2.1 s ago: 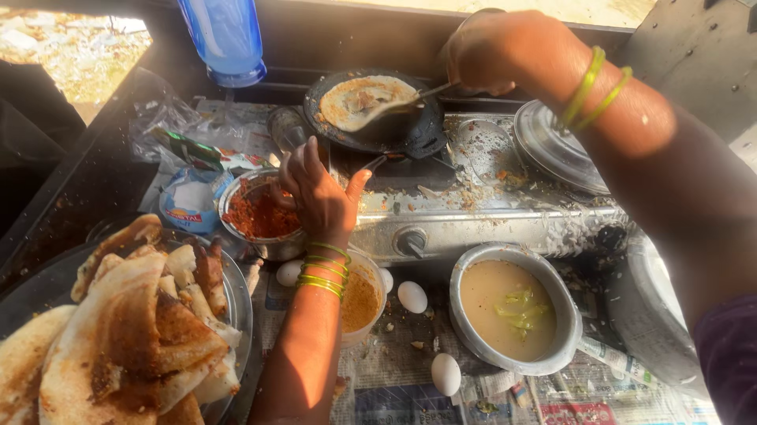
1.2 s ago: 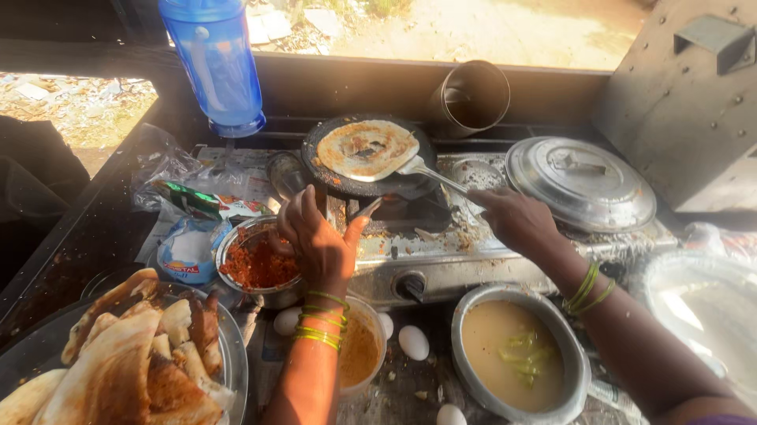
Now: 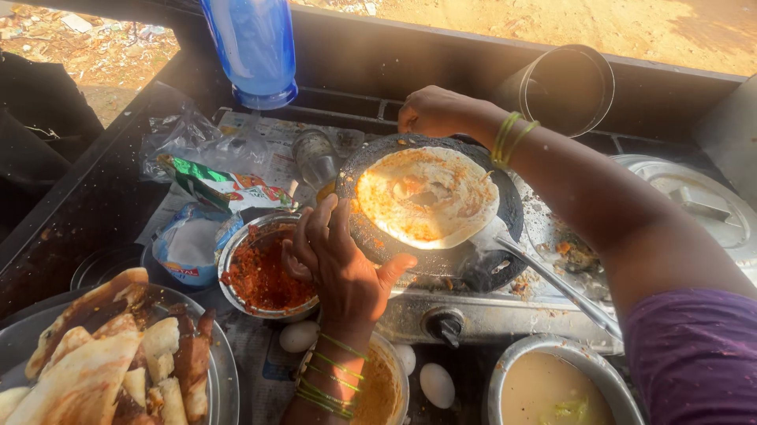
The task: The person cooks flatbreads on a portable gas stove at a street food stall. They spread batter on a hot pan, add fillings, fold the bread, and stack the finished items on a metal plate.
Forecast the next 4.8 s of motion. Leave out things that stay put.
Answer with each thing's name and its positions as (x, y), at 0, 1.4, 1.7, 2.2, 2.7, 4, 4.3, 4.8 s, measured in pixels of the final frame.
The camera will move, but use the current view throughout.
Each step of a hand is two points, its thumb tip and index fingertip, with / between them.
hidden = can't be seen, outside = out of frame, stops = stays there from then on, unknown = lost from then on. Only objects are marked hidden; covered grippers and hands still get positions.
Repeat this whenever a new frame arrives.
metal spatula: (546, 274) (532, 295) (565, 324) (544, 241) (546, 203) (508, 250) (539, 281) (539, 281)
dosa with red chutney: (427, 196) (427, 196) (427, 196) (425, 199) (434, 198) (394, 246) stops
left hand: (420, 256)/(343, 201) (419, 289)/(365, 246) (416, 290)/(364, 245) (420, 300)/(364, 250) (419, 302)/(360, 246) (404, 303)/(344, 250) (292, 329)/(236, 290) (341, 341)/(284, 278)
right hand: (409, 131)/(407, 136) (557, 317)/(544, 275) (588, 360)/(574, 309) (579, 261)/(558, 232) (592, 216)/(557, 189) (508, 282)/(511, 242) (347, 273)/(331, 260) (350, 400)/(356, 385)

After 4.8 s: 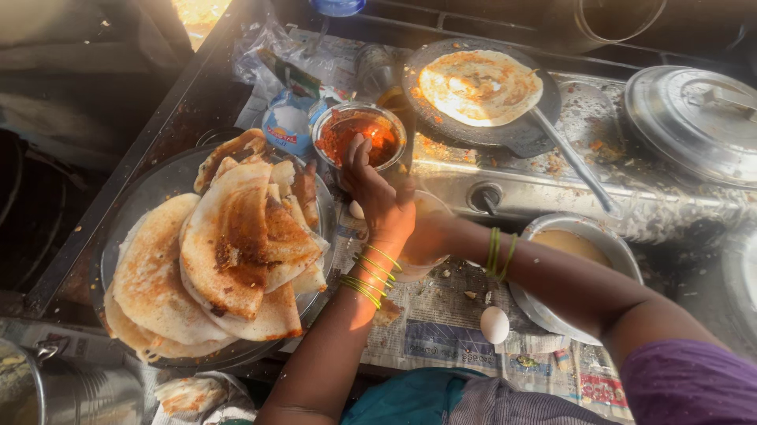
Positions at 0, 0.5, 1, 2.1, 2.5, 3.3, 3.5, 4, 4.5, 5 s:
metal spatula: (568, 153) (553, 142) (540, 132) (571, 128) (559, 72) (572, 75) (541, 60) (515, 117) (526, 92) (668, 84)
dosa with red chutney: (480, 87) (480, 87) (480, 87) (480, 87) (480, 87) (480, 87) (436, 74) (441, 75) (445, 80) (444, 70)
left hand: (411, 181)/(362, 142) (429, 203)/(409, 174) (448, 232)/(430, 187) (451, 171)/(415, 134) (453, 174)/(415, 138) (450, 169)/(409, 133) (450, 170)/(408, 134) (449, 169)/(408, 135) (447, 164)/(405, 135) (441, 162)/(401, 133)
right hand: (405, 251)/(408, 245) (452, 110)/(459, 112) (540, 164)/(546, 167) (595, 167)/(588, 143) (626, 90)/(603, 75) (593, 79)/(574, 61) (567, 77)/(555, 57) (563, 137)/(541, 130) (562, 125)/(539, 121) (698, 143)/(696, 113)

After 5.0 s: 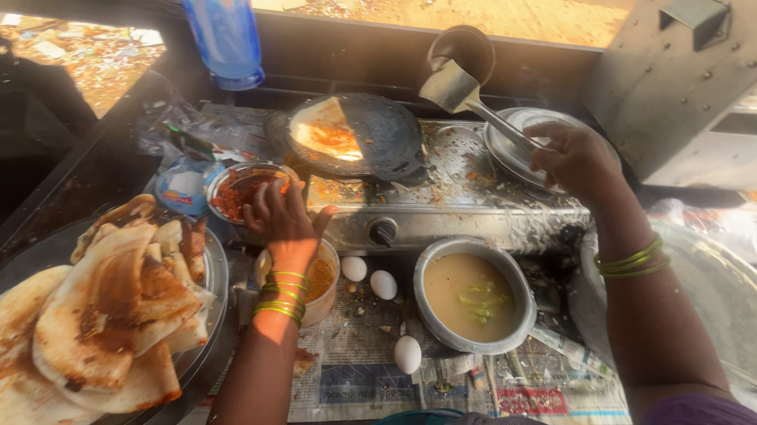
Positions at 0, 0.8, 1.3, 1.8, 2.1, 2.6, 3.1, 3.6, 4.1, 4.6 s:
metal spatula: (491, 117) (603, 163) (431, 143) (591, 159) (596, 158) (603, 139) (612, 132) (606, 157) (698, 143) (651, 172)
domed steel lid: (544, 148) (568, 109) (386, 84) (350, 123) stops
left hand: (336, 204)/(298, 183) (370, 188)/(329, 136) (359, 187)/(302, 147) (369, 197)/(313, 148) (480, 214)/(453, 172) (510, 224)/(472, 196) (517, 226)/(477, 194) (530, 231)/(488, 200) (528, 225)/(484, 195) (527, 224)/(484, 193)
right hand: (535, 159)/(530, 136) (621, 217)/(634, 201) (453, 199)/(464, 181) (610, 193)/(609, 170) (624, 194)/(611, 177) (638, 166)/(626, 146) (653, 153)/(641, 140) (628, 197)/(618, 171) (753, 173)/(730, 156) (703, 199)/(686, 180)

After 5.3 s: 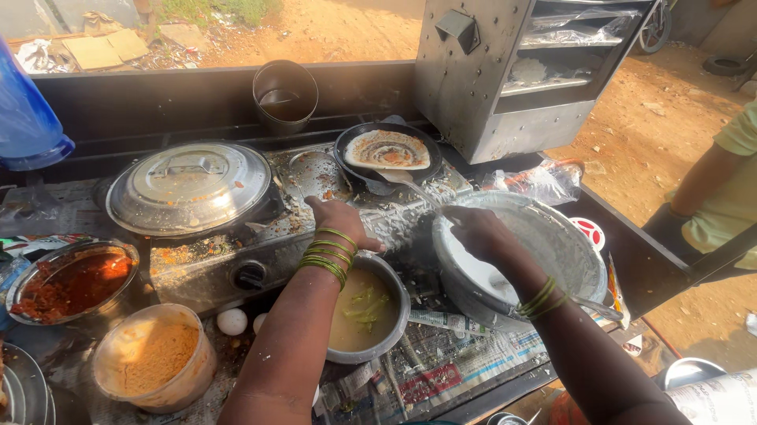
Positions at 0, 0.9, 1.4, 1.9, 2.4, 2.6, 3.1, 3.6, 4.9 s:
metal spatula: (423, 195) (469, 147) (470, 151) (436, 175) (434, 194) (415, 176) (430, 186) (457, 156) (455, 156)
dosa with spiral pattern: (387, 151) (387, 151) (387, 151) (419, 147) (412, 162) (406, 149) (402, 150) (408, 146) (392, 154)
small black rimmed pan: (388, 155) (387, 147) (388, 149) (403, 159) stops
left hand: (384, 252)/(343, 226) (360, 158)/(338, 141) (335, 134)/(333, 138) (357, 180)/(335, 179) (377, 219)/(346, 162) (378, 222)/(349, 162) (379, 223)/(353, 162) (378, 218)/(349, 164) (383, 203)/(351, 153)
right hand: (457, 228)/(445, 208) (499, 169)/(489, 154) (508, 171)/(490, 156) (463, 215)/(458, 187) (445, 205)/(446, 192) (430, 201)/(433, 189) (439, 201)/(441, 197) (475, 179)/(468, 165) (477, 176)/(475, 164)

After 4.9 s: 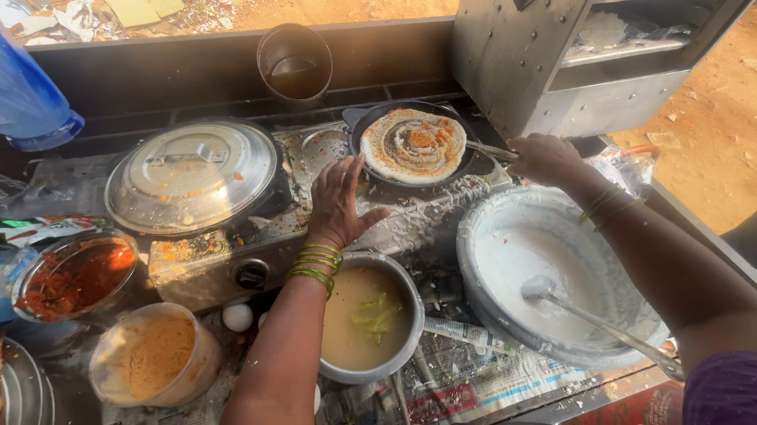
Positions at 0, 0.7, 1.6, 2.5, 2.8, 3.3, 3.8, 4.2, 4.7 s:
metal spatula: (487, 150) (475, 253) hidden hidden hidden hidden hidden hidden hidden
dosa with spiral pattern: (413, 145) (374, 189) stops
left hand: (392, 214)/(358, 154) (224, 346)/(200, 312) (225, 382)/(203, 342) outside outside outside outside outside outside
right hand: (512, 174)/(512, 158) (412, 274)/(412, 269) (457, 242)/(476, 210) (23, 384)/(56, 368) outside outside outside outside outside

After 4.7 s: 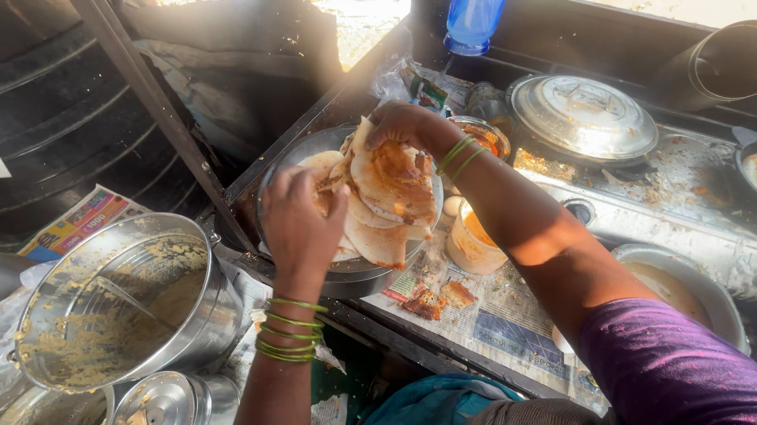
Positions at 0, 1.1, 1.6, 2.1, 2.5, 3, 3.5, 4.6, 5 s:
bunch of folded browned dosas: (395, 175) (386, 182) (381, 192) (374, 225) (373, 219) (382, 211) (379, 209) (322, 259) (372, 210)
left hand: (347, 189)/(324, 177) (378, 182)/(364, 125) (343, 129)/(372, 155) (383, 181)/(385, 156) (365, 179)/(371, 150) (367, 204)/(374, 190) (366, 173)/(362, 172) (314, 155)/(362, 144) (274, 232)/(361, 212)
right hand: (367, 149)/(369, 138) (397, 153)/(388, 132) (403, 167)/(392, 150) (409, 229)/(392, 210) (407, 231)/(392, 208) (409, 229)/(391, 205) (409, 227)/(390, 203) (396, 147)/(382, 146) (353, 152)/(348, 141)

